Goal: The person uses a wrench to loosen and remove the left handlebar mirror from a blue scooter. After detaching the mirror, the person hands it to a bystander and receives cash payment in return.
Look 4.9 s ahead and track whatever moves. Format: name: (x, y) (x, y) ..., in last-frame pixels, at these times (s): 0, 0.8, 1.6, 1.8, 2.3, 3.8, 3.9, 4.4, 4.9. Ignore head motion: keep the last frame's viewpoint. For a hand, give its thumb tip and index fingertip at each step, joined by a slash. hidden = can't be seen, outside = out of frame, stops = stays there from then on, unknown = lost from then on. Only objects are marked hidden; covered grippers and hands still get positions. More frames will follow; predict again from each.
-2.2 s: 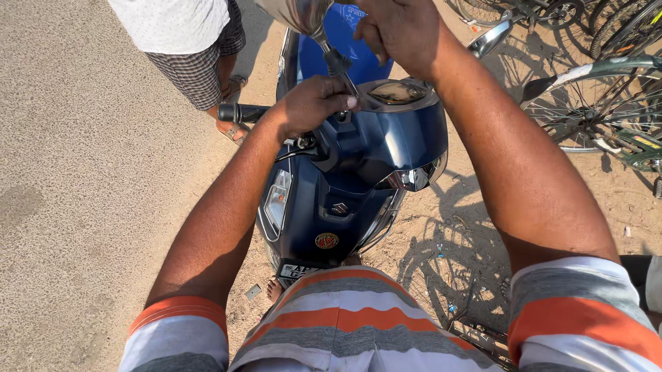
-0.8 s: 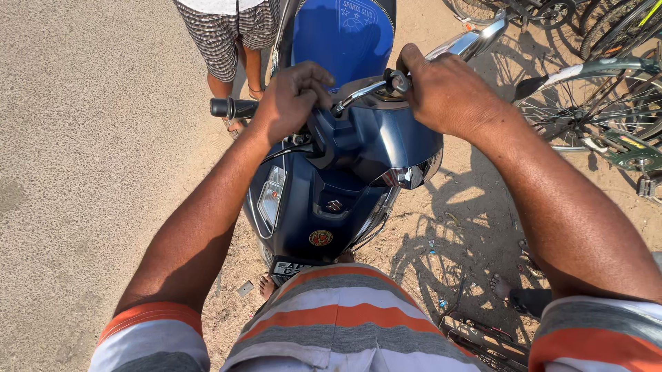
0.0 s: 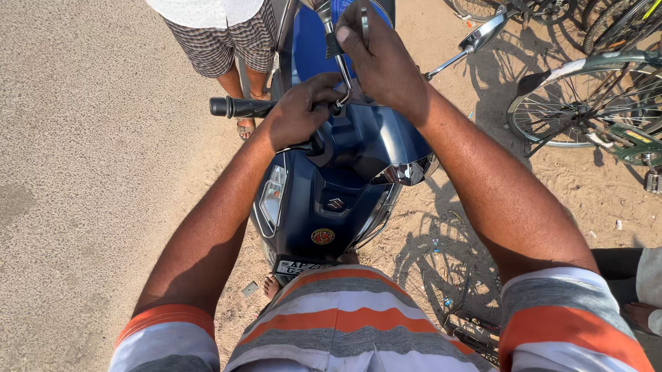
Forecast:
round chrome mirror with stem: (323, 12) (421, 179) (441, 166) (465, 61) (322, 13) (382, 18) (355, 20) (297, 107) (292, 99)
steel open-ended wrench: (364, 25) (439, 97) (430, 99) (392, 99) (388, 65) (371, 93) (378, 65) (367, 108) (364, 93)
left hand: (323, 109)/(338, 71) (312, 115)/(324, 76) (329, 123)/(338, 67) (328, 122)/(337, 69) (325, 119)/(336, 70) (323, 120)/(336, 79) (323, 119)/(337, 82) (329, 123)/(332, 105) (338, 103)/(338, 100)
right hand: (345, 28)/(346, 31) (400, 113)/(379, 95) (397, 123)/(393, 120) (404, 103)/(394, 89) (362, 77)/(357, 68) (382, 86)/(368, 80) (377, 77)/(362, 77) (355, 109)/(332, 90) (360, 104)/(328, 75)

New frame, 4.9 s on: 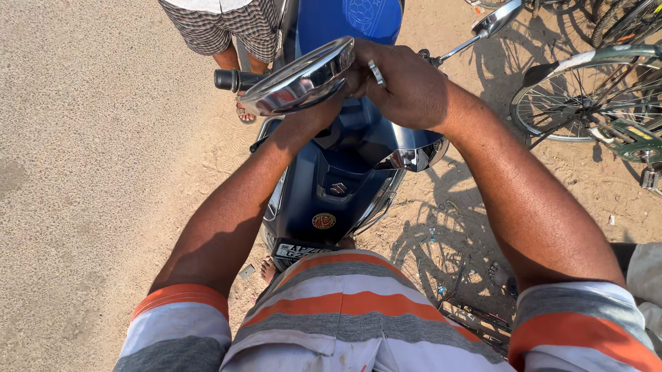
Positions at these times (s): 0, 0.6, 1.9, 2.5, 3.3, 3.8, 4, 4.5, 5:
round chrome mirror with stem: (300, 79) (291, 86) (268, 36) (273, 37) (272, 37) (271, 39) (267, 38) (261, 32) (259, 33)
steel open-ended wrench: (376, 73) (392, 97) (359, 98) (351, 125) (352, 123) (369, 117) (366, 118) (324, 109) (334, 117)
left hand: (346, 85)/(345, 82) (366, 79)/(359, 78) (351, 56)/(357, 69) (350, 55)/(360, 67) (352, 62)/(361, 67) (351, 63)/(360, 69) (353, 62)/(361, 71) (353, 60)/(360, 70) (351, 64)/(355, 72)
right hand: (372, 85)/(341, 52) (385, 95)/(395, 89) (366, 104)/(367, 99) (350, 113)/(351, 111) (351, 116)/(339, 121) (376, 115)/(368, 126) (370, 123)/(362, 129) (322, 109)/(310, 100) (334, 112)/(318, 103)

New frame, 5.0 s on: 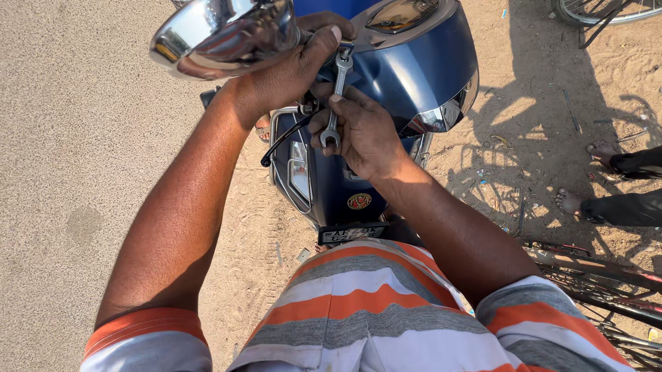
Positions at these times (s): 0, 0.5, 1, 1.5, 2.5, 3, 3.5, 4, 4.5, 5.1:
round chrome mirror with stem: (227, 37) (224, 39) (221, 33) (224, 33) (217, 45) (199, 52) (194, 54) (198, 78) (222, 73) (211, 54)
steel open-ended wrench: (336, 100) (337, 102) (359, 98) (358, 96) (311, 133) (297, 117) (305, 130) hidden hidden hidden
left hand: (336, 38)/(346, 42) (336, 37)/(348, 41) (334, 31)/(344, 36) (332, 38)/(325, 30) (351, 47)/(346, 44) (329, 69)/(325, 67) (325, 78)/(321, 75) (324, 81)/(321, 71) (332, 83)/(326, 70) (317, 89)/(313, 71)
right hand: (335, 95)/(314, 90) (336, 97)/(316, 94) (359, 93)/(341, 103) (360, 92)/(348, 106) (322, 106)/(310, 105) (310, 95)/(298, 87) (330, 83)/(305, 98) (328, 104)/(288, 115) (332, 118)/(293, 133) (315, 123)/(283, 123)

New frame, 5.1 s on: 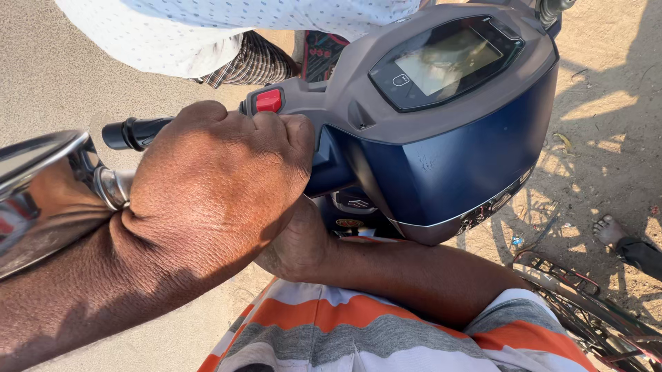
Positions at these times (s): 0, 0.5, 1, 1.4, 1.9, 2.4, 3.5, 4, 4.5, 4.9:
round chrome mirror with stem: (50, 202) (58, 192) (67, 198) (79, 210) (65, 206) (50, 202) (136, 109) (148, 103) (177, 63) (182, 60)
steel open-ended wrench: hidden hidden hidden hidden hidden hidden (142, 163) (154, 155) (151, 151) (157, 152)
left hand: (271, 175)/(264, 154) (260, 186)/(253, 172) (270, 184)/(254, 164) (276, 178)/(255, 156) (279, 170)/(272, 156) (322, 307)/(319, 287) (184, 159)/(145, 141) (190, 157)/(162, 140) stops
right hand: (269, 206)/(231, 191) (274, 202)/(235, 200) (277, 216)/(249, 229) (282, 211)/(248, 233) (289, 197)/(260, 196) (287, 264)/(281, 250) (261, 175)/(260, 151) (227, 206)/(231, 150) (344, 158)/(340, 118) (311, 155)/(318, 128)

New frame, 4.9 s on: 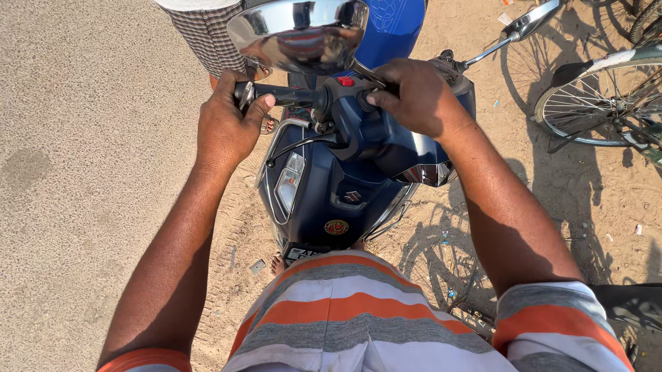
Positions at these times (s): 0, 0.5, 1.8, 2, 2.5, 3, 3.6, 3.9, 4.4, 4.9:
round chrome mirror with stem: (298, 35) (263, 50) (192, 107) (214, 72) (300, 48) (308, 64) (330, 52) stops
steel open-ended wrench: (245, 95) (237, 100) (227, 128) (226, 133) (242, 138) (262, 143) (392, 330) (420, 238) (478, 188) (513, 184)
blue scooter handlebar with dashboard: (398, 129) (414, 118) (397, 123) (408, 112) (416, 114) (399, 118) stops
left hand: (272, 100)/(250, 88) (268, 101)/(244, 85) (216, 135)/(200, 139) (263, 127)/(230, 109) (288, 52)/(241, 23) (258, 60)/(230, 47) (405, 317)/(396, 320) (425, 236)/(417, 239) (484, 195)/(478, 194) (502, 139)/(494, 142)
right hand: (365, 100)/(371, 85) (385, 100)/(393, 82) (502, 60)/(499, 40) (503, 55)/(500, 40) (448, 81)/(445, 73) (483, 182)/(481, 173) (507, 274)/(502, 266) (520, 240)/(512, 231) (559, 196)/(544, 191) (549, 117)/(539, 115)

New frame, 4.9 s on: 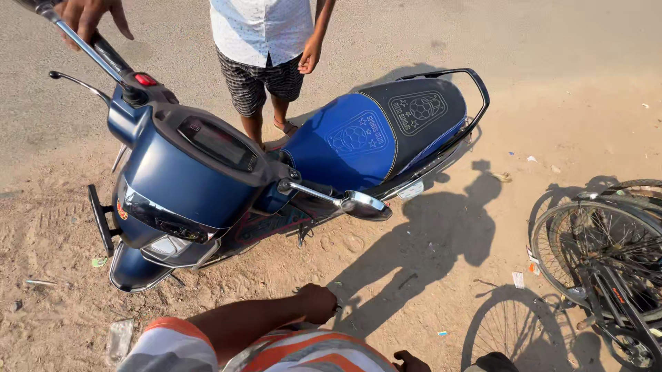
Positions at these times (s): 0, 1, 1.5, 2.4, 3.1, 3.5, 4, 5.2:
steel open-ended wrench: (285, 360) outside outside outside outside outside hidden hidden
left hand: (327, 315)/(323, 312) outside outside outside outside outside outside (454, 370)/(452, 363)
right hand: (378, 344)/(380, 335) (427, 303)/(416, 295) (463, 359)/(453, 349) (469, 334)/(457, 325) (465, 324)/(451, 316) (471, 344)/(454, 336) outside outside

